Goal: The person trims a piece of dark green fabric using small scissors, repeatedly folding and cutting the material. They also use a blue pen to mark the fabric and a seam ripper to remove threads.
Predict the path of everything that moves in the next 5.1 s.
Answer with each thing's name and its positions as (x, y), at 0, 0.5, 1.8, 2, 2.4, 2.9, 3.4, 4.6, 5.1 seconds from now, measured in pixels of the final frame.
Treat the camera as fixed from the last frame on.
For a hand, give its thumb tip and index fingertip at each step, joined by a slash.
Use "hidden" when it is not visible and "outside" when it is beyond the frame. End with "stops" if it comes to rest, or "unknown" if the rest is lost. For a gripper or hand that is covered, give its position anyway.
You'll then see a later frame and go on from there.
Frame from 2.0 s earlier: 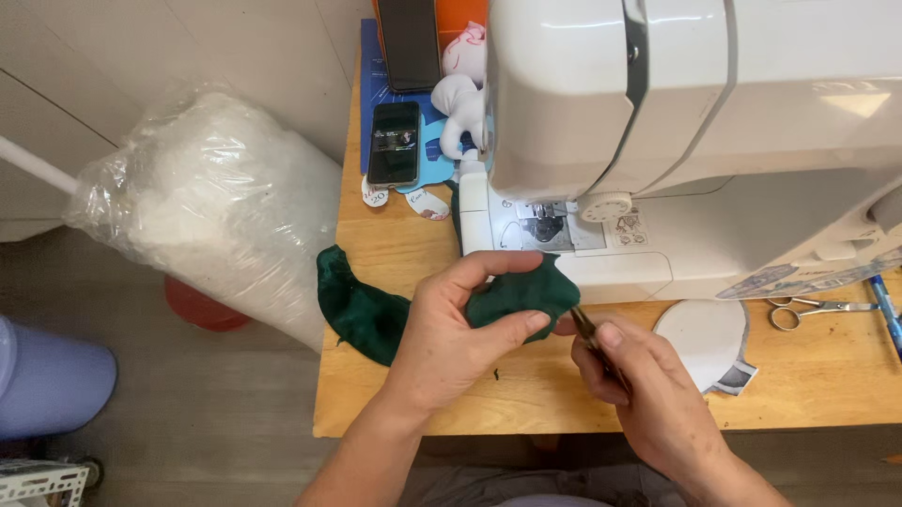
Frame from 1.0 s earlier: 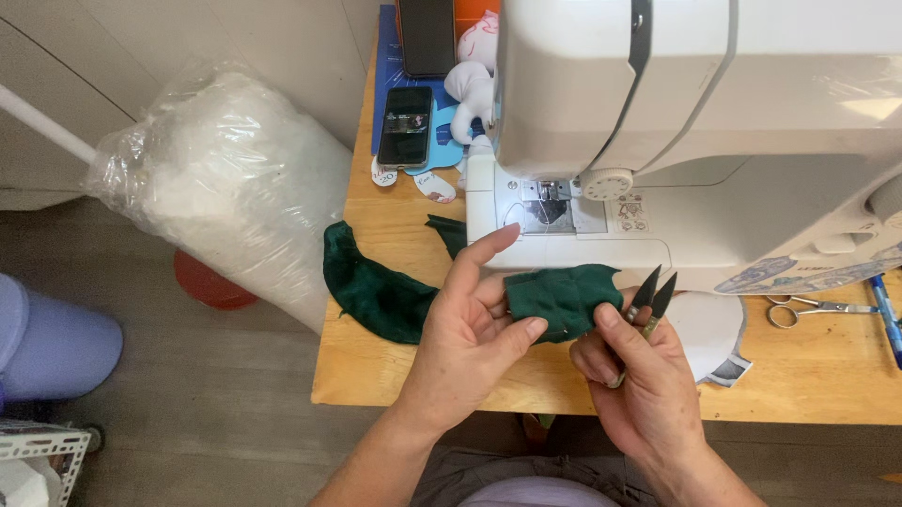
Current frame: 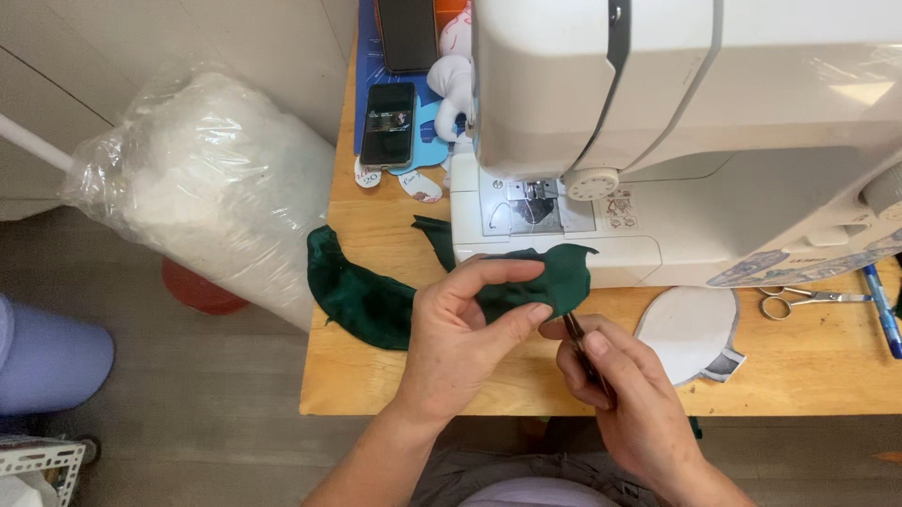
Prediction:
black-bladed thread snips: (584, 348) (572, 341) (579, 333) (578, 336) (583, 335) (588, 332) (592, 319) (595, 320) (598, 311)
long dark green fabric strip: (536, 284) (529, 275) (534, 272) (531, 273) (538, 275) (542, 273) (543, 267) (545, 275) (551, 282)
left hand: (548, 310)/(538, 273) (540, 301)/(532, 261) (548, 298)/(539, 260) (549, 302)/(539, 260) (558, 308)/(551, 267) (555, 302)/(553, 261) (559, 294)/(557, 254) (561, 307)/(547, 244) (563, 316)/(556, 247)
right hand: (594, 335)/(541, 325) (582, 327)/(539, 336) (580, 316)/(557, 332) (577, 313)/(553, 335) (584, 313)/(568, 338) (591, 302)/(581, 335) (591, 291)/(582, 320) (595, 303)/(576, 328) (599, 290)/(611, 329)

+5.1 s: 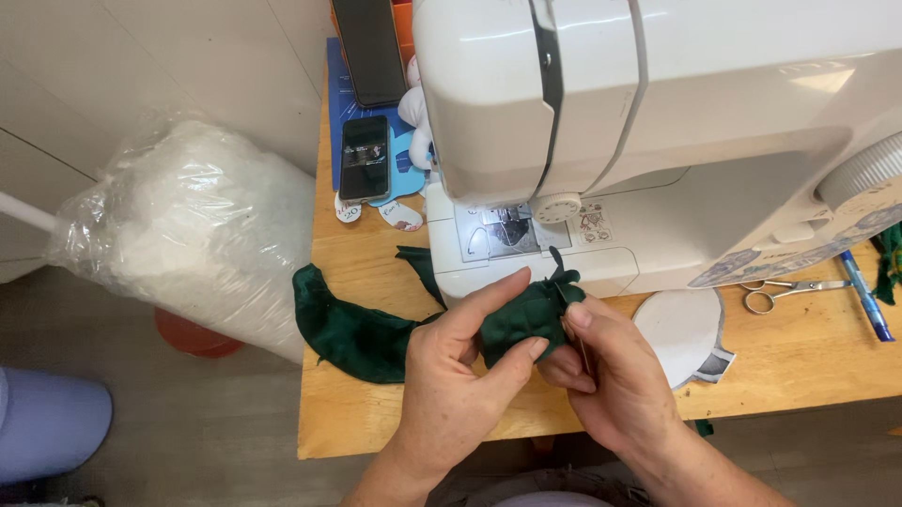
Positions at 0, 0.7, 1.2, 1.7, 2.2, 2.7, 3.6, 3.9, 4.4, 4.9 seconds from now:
black-bladed thread snips: (576, 331) (582, 331) (592, 311) (622, 306) (594, 343) (581, 341) stops
long dark green fabric strip: (524, 310) (533, 310) (539, 299) (536, 308) (513, 308) (518, 315) stops
left hand: (539, 342)/(526, 275) (523, 323)/(532, 281) (529, 327)/(533, 271) (545, 339)/(535, 290) (534, 333)/(521, 302) (543, 344)/(537, 315) (548, 350)/(544, 315) (543, 348)/(543, 312) (548, 349)/(542, 312) (553, 349)/(548, 309)
right hand: (574, 310)/(591, 347) (580, 303)/(579, 344) (600, 297)/(586, 332) (582, 306)/(602, 338) (605, 332)/(560, 350) (589, 336)/(572, 369) (587, 338)/(560, 365) (588, 338)/(560, 365) (585, 337)/(572, 372) (589, 334)/(568, 369)

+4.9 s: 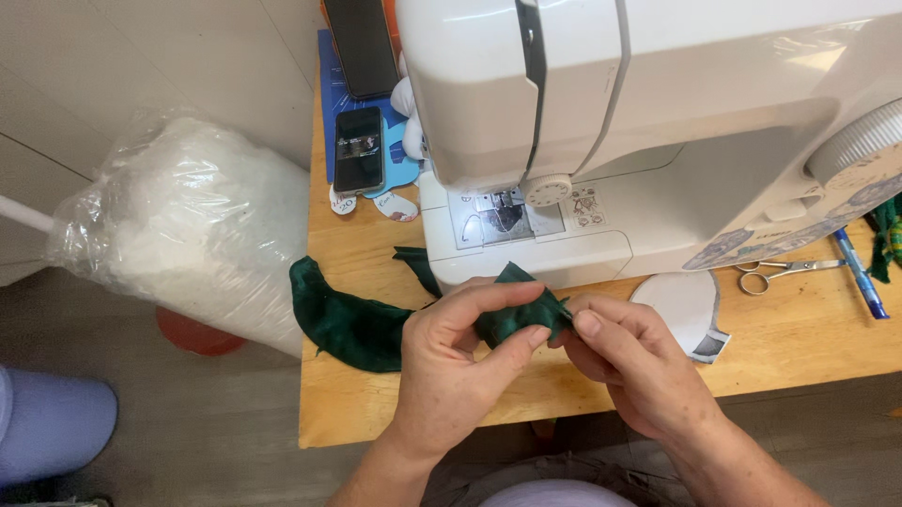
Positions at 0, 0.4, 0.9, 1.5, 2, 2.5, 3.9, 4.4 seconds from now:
black-bladed thread snips: (571, 318) (570, 316) (568, 313) (604, 326) (624, 281) (614, 296) (571, 336) (567, 328)
long dark green fabric strip: (516, 293) (515, 293) (517, 295) (526, 288) (545, 270) (546, 272) (519, 273) (512, 273)
left hand: (546, 329)/(540, 289) (545, 331)/(540, 290) (546, 334)/(539, 290) (526, 315)/(515, 262) (485, 266)/(473, 242) (545, 325)/(550, 280) (537, 321)/(525, 277) (529, 322)/(520, 278)
right hand: (583, 315)/(563, 350) (581, 311)/(599, 356) (578, 311)/(601, 354) (612, 304)/(570, 340) (586, 293)/(618, 309) (569, 302)/(602, 340) (588, 319)/(545, 354) (579, 309)/(544, 351)

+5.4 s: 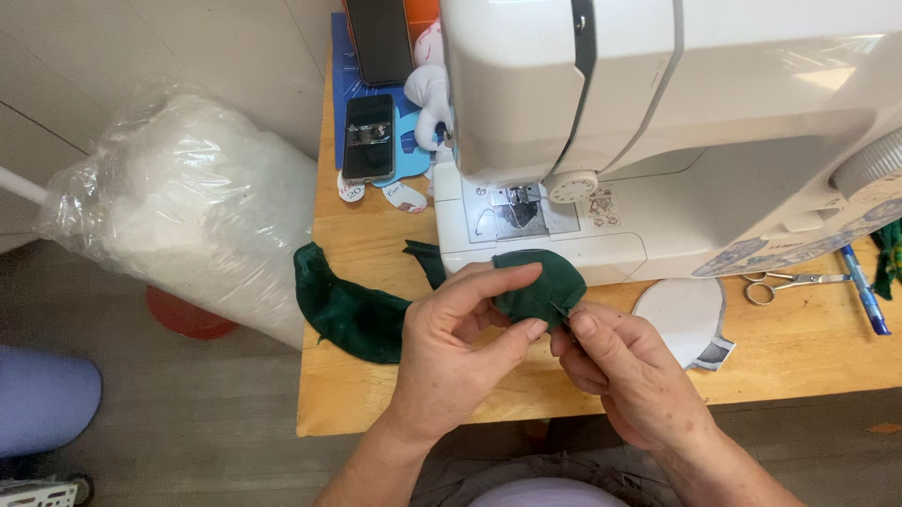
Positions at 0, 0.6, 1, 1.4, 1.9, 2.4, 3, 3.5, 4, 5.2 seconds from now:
black-bladed thread snips: (569, 324) (575, 337) (569, 327) (565, 324) (565, 324) (569, 332) (574, 337) (556, 327) (548, 327) (606, 300)
long dark green fabric strip: (538, 279) (540, 279) (551, 286) (548, 286) (555, 291) (555, 292) (550, 289) (546, 291) (537, 285) (550, 297)
small dark green fabric scrap: hidden hidden hidden (541, 328) (546, 338) (544, 342) (545, 347) (541, 349) (537, 347) (531, 361)
left hand: (542, 325)/(537, 271) (543, 330)/(528, 261) (545, 338)/(543, 263) (552, 336)/(539, 266) (547, 335)/(548, 271) (548, 341)/(555, 276) (549, 352)/(553, 278) (546, 358)/(550, 279) (541, 356)/(545, 278) (530, 366)/(539, 268)
right hand: (580, 320)/(557, 352) (581, 318)/(552, 354) (580, 324)/(558, 355) (577, 325)/(561, 363) (576, 326)/(579, 365) (578, 327)/(579, 364) (579, 325)/(585, 362) (568, 325)/(579, 363) (561, 324)/(569, 360) (575, 316)/(620, 344)

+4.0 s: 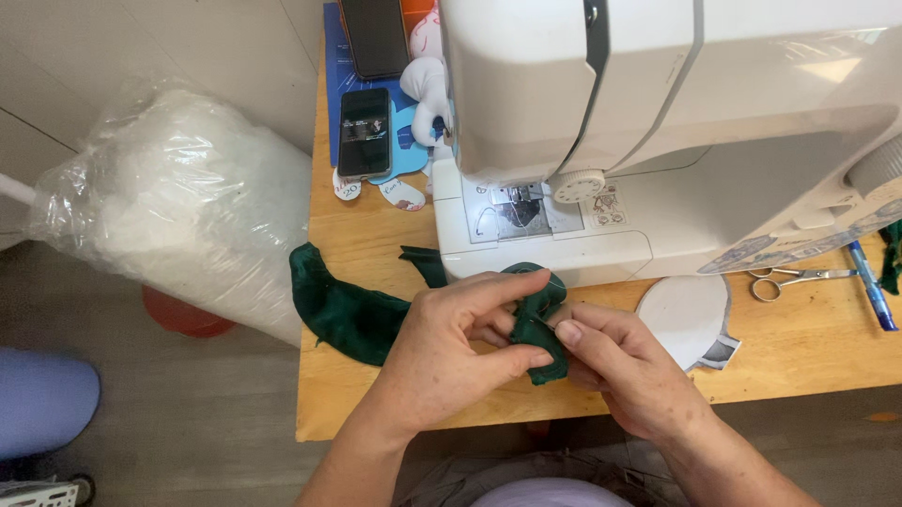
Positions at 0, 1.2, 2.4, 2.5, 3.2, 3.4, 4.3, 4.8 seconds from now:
black-bladed thread snips: (552, 328) (612, 302) (634, 303) (641, 295) (591, 341) (570, 338) (624, 298) (650, 282)
long dark green fabric strip: (543, 289) (556, 301) (564, 301) (564, 308) (549, 290) (549, 290) (567, 277) (587, 301)
small dark green fabric scrap: (543, 352) (539, 368) (523, 378) (516, 371) (525, 386) (532, 396) (511, 355) (520, 375)
left hand: (547, 360)/(549, 280) (536, 372)/(543, 270) (542, 356)/(521, 327) (533, 351)/(520, 327) (541, 364)/(557, 292) (550, 376)/(563, 303) (509, 334)/(507, 337) (530, 289)/(541, 303)
right hand: (566, 326)/(574, 362) (580, 317)/(627, 347) (599, 323)/(566, 302) (615, 319)/(609, 330) (607, 346)/(575, 349) (584, 346)/(558, 349) (594, 309)/(561, 302) (619, 304)/(604, 302)

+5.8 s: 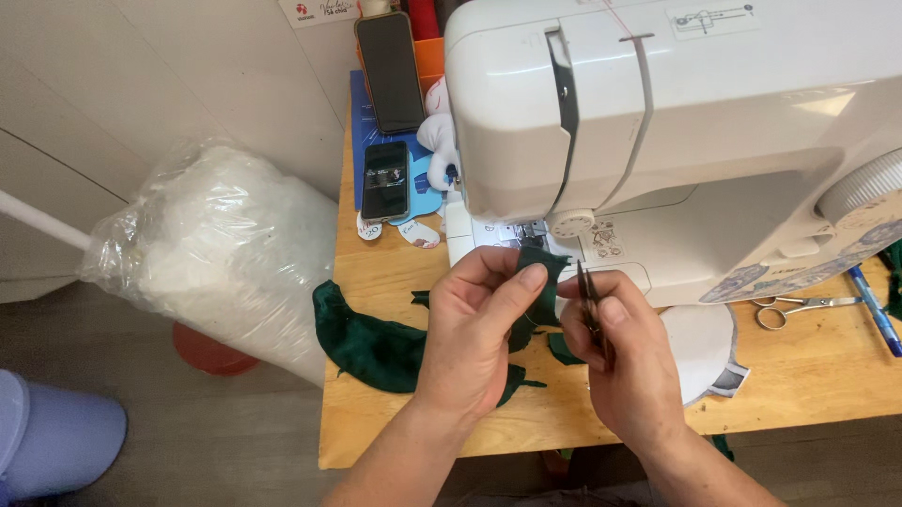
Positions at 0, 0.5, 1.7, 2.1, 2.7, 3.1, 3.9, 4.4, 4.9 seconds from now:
black-bladed thread snips: (591, 311) (580, 296) (600, 283) (637, 287) (599, 298) (597, 300) (649, 284) (635, 268) (602, 277)
long dark green fabric strip: (537, 287) (558, 289) (561, 291) (577, 311) (579, 303) (586, 310) (601, 297) (585, 310) (549, 272)
left hand: (536, 274)/(531, 263) (549, 284)/(544, 275) (553, 283)/(546, 274) (577, 303)/(568, 295) (576, 304)/(570, 289) (583, 309)/(580, 298) (563, 302)/(560, 292) (571, 311)/(567, 291) (537, 294)/(531, 256)
right hand: (607, 302)/(565, 294) (591, 297)/(569, 303) (609, 284)/(585, 303) (599, 296)/(597, 308) (620, 312)/(595, 323) (614, 312)/(590, 324) (683, 275)/(651, 305) (604, 277)/(634, 309) (568, 295)/(575, 300)

